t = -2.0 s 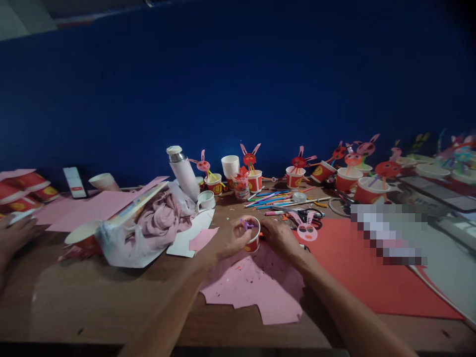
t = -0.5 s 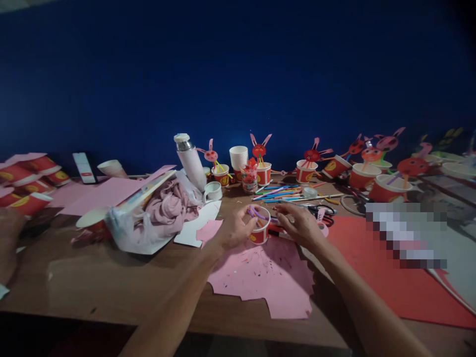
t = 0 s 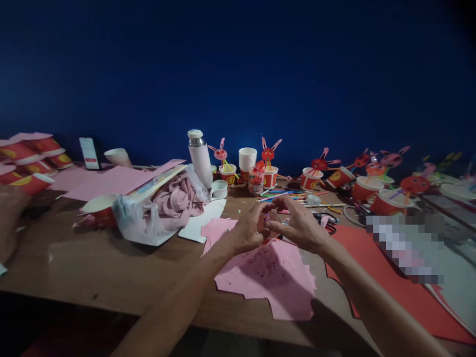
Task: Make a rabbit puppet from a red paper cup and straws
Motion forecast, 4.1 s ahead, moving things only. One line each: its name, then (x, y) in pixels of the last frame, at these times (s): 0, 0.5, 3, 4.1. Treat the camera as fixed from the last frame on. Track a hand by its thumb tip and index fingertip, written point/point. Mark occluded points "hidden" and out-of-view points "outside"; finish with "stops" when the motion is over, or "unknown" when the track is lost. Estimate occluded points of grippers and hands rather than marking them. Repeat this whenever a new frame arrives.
left hand: (271, 231)/(276, 205) (276, 246)/(271, 203) (274, 242)/(269, 208) (265, 242)/(274, 214)
right hand: (268, 222)/(270, 205) (274, 212)/(276, 212) (267, 223)/(270, 228) (259, 222)/(265, 226)

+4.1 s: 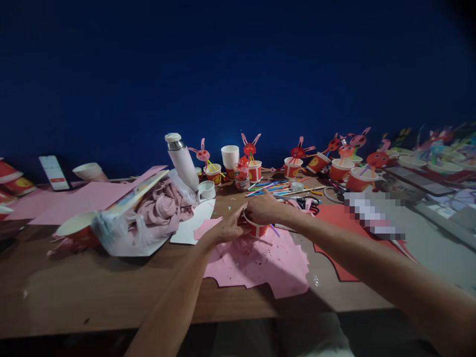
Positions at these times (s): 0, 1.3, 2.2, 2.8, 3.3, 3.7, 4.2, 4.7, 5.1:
red paper cup with straws: (256, 224) (255, 226) (255, 227) (256, 223) (258, 216) (261, 214) (266, 214) stops
left hand: (256, 231)/(261, 205) (251, 214)/(245, 215) (250, 212)/(244, 214) (244, 214)/(243, 215) (243, 216)/(249, 205) (248, 215)/(254, 214) (253, 218)/(258, 219) (254, 220)/(261, 220) (255, 219)/(261, 214)
right hand: (249, 215)/(254, 217) (246, 216)/(254, 219) (248, 213)/(254, 217) (263, 219)/(274, 193) (259, 226)/(259, 204) (269, 210)/(269, 196) (273, 206)/(275, 210) (279, 207)/(281, 213) (277, 208)/(276, 213)

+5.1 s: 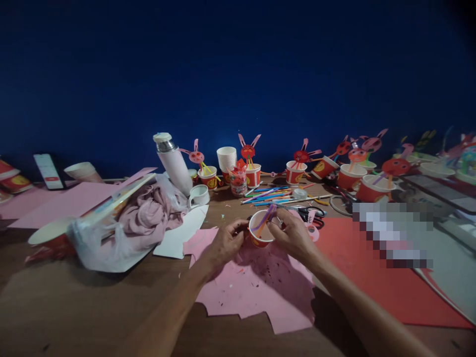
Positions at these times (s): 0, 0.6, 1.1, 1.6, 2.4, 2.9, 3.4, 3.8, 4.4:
red paper cup with straws: (261, 229) (259, 230) (261, 229) (263, 229) (261, 229) (254, 232) (249, 230) stops
right hand: (273, 222)/(272, 228) (272, 224)/(270, 229) (273, 223)/(267, 226) (270, 223)/(265, 227) (275, 215)/(263, 211) (268, 224)/(261, 208) (268, 231)/(260, 224) (270, 229)/(259, 226) (272, 230)/(255, 224)

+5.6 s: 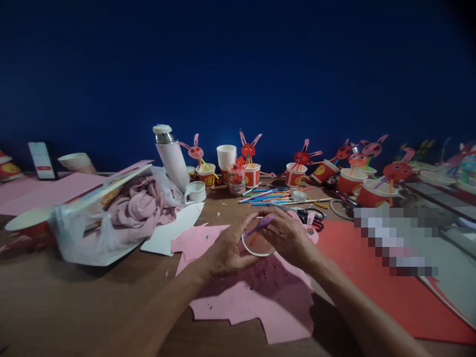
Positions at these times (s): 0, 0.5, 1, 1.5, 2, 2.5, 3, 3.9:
left hand: (261, 257)/(261, 212) (261, 257)/(262, 212) (263, 255)/(261, 210) (263, 255)/(263, 211) (262, 255)/(260, 210) (260, 258)/(258, 209) (244, 231)/(243, 231) (248, 231)/(242, 231)

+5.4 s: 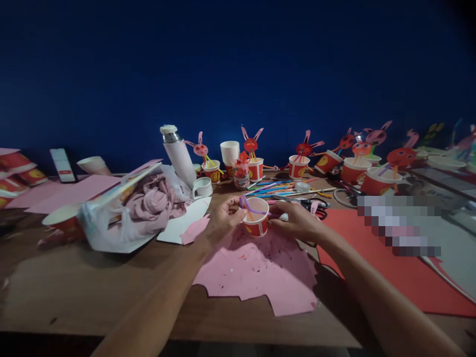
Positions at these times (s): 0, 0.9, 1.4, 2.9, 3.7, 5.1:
left hand: (247, 211)/(247, 206) (249, 210)/(249, 205) (250, 210)/(248, 206) (238, 207)/(243, 196) (246, 205)/(246, 195) (269, 237)/(267, 204)
right hand: (269, 220)/(267, 217) (273, 220)/(262, 223) (274, 219)/(263, 221) (257, 228)/(261, 193) (263, 219)/(267, 194) (259, 224)/(251, 223)

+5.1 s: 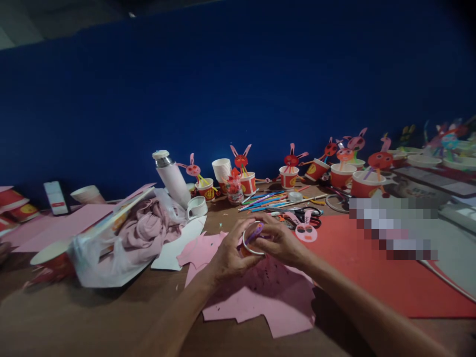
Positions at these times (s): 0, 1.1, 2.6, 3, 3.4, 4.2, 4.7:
left hand: (263, 254)/(259, 220) (253, 236)/(242, 210) (242, 231)/(243, 218) (247, 239)/(246, 218) (246, 235)/(247, 218) (239, 225)/(246, 219) (230, 216)/(239, 214)
right hand: (252, 241)/(243, 240) (257, 234)/(253, 211) (263, 232)/(255, 228) (264, 231)/(258, 234) (264, 231)/(257, 233) (259, 237)/(253, 213) (254, 237)/(253, 210)

